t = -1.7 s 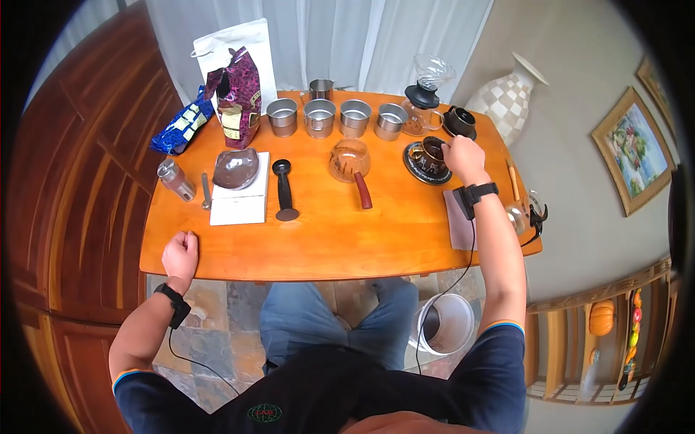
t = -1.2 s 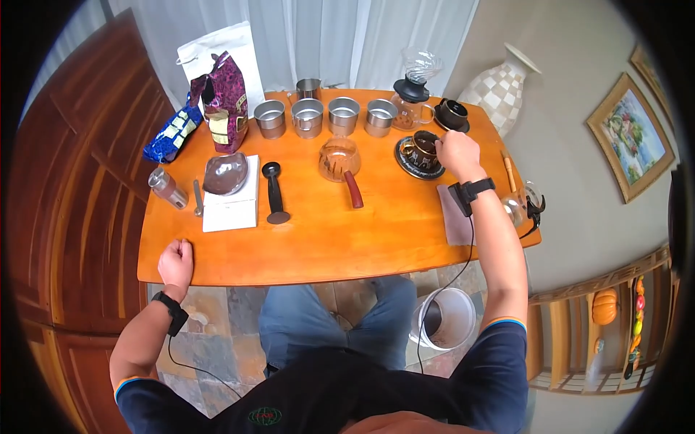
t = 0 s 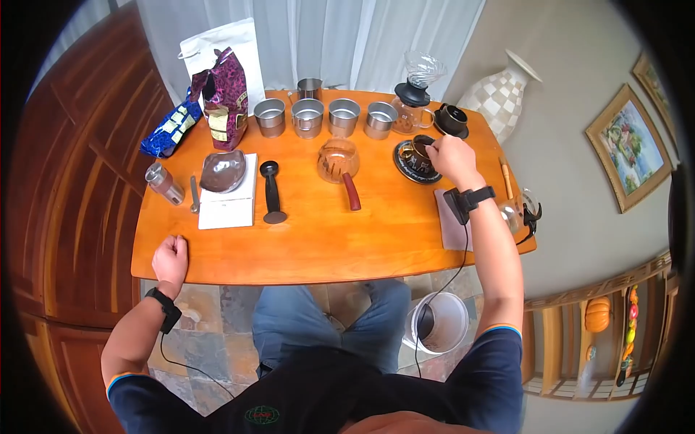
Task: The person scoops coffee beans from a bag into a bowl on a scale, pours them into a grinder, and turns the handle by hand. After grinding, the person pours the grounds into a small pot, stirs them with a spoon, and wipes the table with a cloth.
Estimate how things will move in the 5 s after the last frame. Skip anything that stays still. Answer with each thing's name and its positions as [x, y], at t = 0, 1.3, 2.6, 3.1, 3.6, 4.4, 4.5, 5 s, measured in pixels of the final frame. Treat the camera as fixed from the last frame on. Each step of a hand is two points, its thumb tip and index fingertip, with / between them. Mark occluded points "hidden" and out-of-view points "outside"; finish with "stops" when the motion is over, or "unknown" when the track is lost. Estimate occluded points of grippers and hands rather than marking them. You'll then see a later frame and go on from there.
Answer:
left hand: [180, 237]/[178, 251] [180, 237]/[177, 252] [181, 236]/[177, 251] [180, 237]/[177, 252] [180, 237]/[177, 253] [161, 241]/[167, 255] stops
right hand: [430, 149]/[437, 153] [446, 155]/[449, 158] [430, 153]/[436, 156] [433, 151]/[440, 158] [434, 194]/[442, 194] [411, 232]/[412, 239] [411, 232]/[414, 239] [387, 230]/[384, 239]

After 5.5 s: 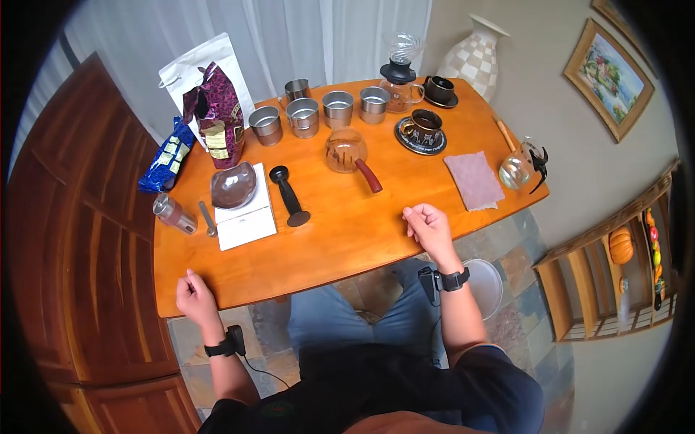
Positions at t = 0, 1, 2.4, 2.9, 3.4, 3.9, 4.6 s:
pink cloth: [474, 180] [474, 180] [472, 176] [427, 209] [357, 228] [388, 223] [418, 221]
left hand: [188, 271]/[196, 285] [188, 269]/[194, 284] [224, 292]/[230, 304] [227, 293]/[231, 303] [235, 286]/[235, 297] [295, 265]/[288, 252] [386, 178]/[387, 183]
right hand: [407, 210]/[405, 218] [411, 220]/[411, 228] [464, 191]/[466, 171] [411, 250]/[414, 221] [347, 277]/[346, 246] [376, 263]/[378, 237] [411, 256]/[413, 229]

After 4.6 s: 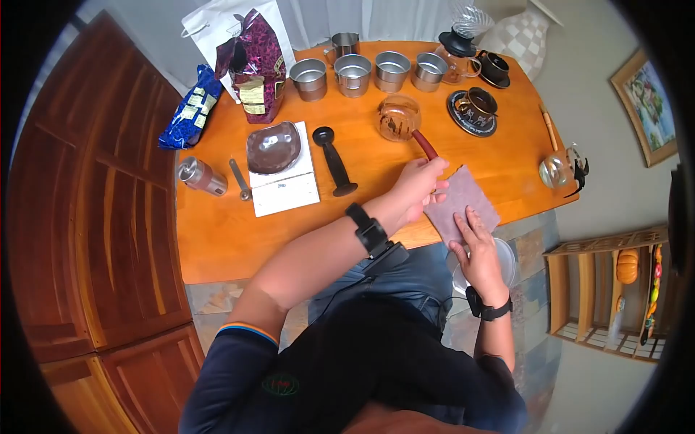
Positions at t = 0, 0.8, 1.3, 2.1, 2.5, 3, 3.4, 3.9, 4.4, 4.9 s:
pink cloth: [463, 206] [445, 162] [391, 131] [404, 123] [394, 128] [388, 131] [413, 142] [407, 125] [391, 131] [397, 155]
small glass pot with red handle: [399, 119] [370, 88] [340, 77] [335, 82] [336, 95] [367, 92] [355, 94] [370, 98] [371, 99] [380, 95]
left hand: [444, 162]/[442, 165] [396, 122]/[400, 138] [361, 109]/[370, 129] [347, 120]/[359, 143] [346, 137]/[360, 161] [380, 135]/[390, 156] [369, 127]/[377, 145] [385, 131]/[392, 150] [388, 129]/[392, 148] [399, 121]/[404, 137]
right hand: [454, 242]/[460, 216] [446, 177]/[446, 153] [382, 144]/[380, 123] [405, 131]/[401, 123] [391, 139]/[390, 136] [373, 154]/[370, 139] [410, 137]/[421, 132] [373, 148]/[364, 118] [367, 144]/[365, 123] [394, 184]/[382, 166]

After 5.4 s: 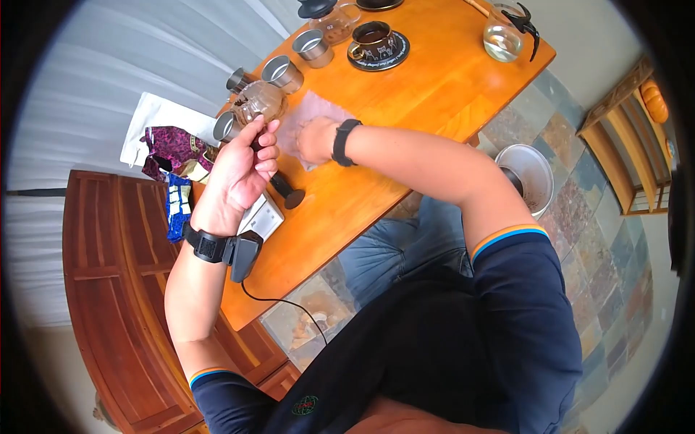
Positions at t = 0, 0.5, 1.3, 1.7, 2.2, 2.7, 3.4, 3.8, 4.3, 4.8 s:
pink cloth: [311, 123] [378, 91] [463, 98] [462, 97] [449, 59] [438, 17] outside outside [430, 21] [436, 104]
small glass pot with red handle: [262, 104] [281, 105] [309, 101] stops
left hand: [262, 118]/[276, 124] [286, 117]/[300, 125] [329, 119]/[342, 129] [312, 205]/[310, 190] [208, 307]/[206, 312] [217, 303]/[228, 310] [218, 308]/[226, 315] [215, 303]/[227, 311] [215, 300]/[228, 306] [215, 298]/[225, 299]
right hand: [304, 159]/[293, 150] [363, 109]/[357, 102] [447, 111]/[437, 97] [446, 117]/[436, 92] [429, 60]/[431, 50] [420, 23]/[420, 13] [414, 6]/outside [412, 8]/outside [418, 33]/[420, 19] [428, 124]/[415, 96]

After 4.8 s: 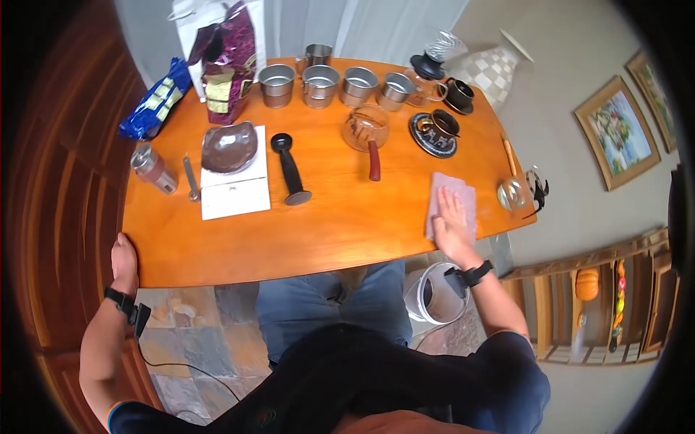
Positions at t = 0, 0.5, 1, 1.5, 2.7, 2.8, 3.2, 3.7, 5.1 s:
pink cloth: [452, 207] [421, 219] [482, 200] [421, 219] [281, 252] [267, 259] [163, 272] [150, 256] [145, 249]
left hand: [121, 232]/[128, 240] [120, 231]/[125, 238] [120, 231]/[127, 236] [121, 234]/[125, 243] [307, 295]/[288, 266] [290, 295]/[271, 268] [180, 289]/[163, 281] [153, 258]/[127, 243] [154, 246]/[127, 229]
right hand: [437, 217]/[440, 191] [402, 234]/[405, 206] [469, 202]/[473, 184] [408, 230]/[410, 201] [318, 265]/[307, 253] [328, 253]/[318, 241] [357, 219]/[349, 211] [357, 221]/[350, 213] [347, 231]/[343, 227]

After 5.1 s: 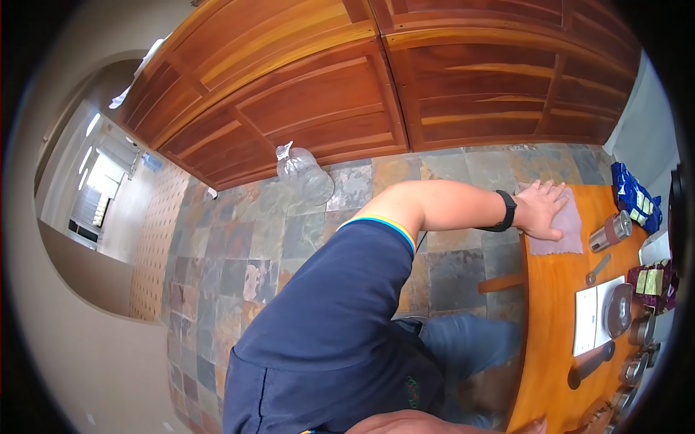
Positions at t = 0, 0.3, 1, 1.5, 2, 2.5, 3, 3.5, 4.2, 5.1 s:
pink cloth: [553, 220] [548, 234] [550, 282] [546, 340] [534, 403] [536, 423] outside outside outside outside
left hand: [560, 236]/[565, 196] [553, 252]/[561, 209] [545, 300]/[567, 258] [535, 353]/[564, 316] [511, 422]/[552, 398] unknown
right hand: [542, 423]/[544, 418] [544, 421]/[546, 415] [539, 424]/[544, 418] [542, 424]/[547, 421] outside outside outside outside outside outside

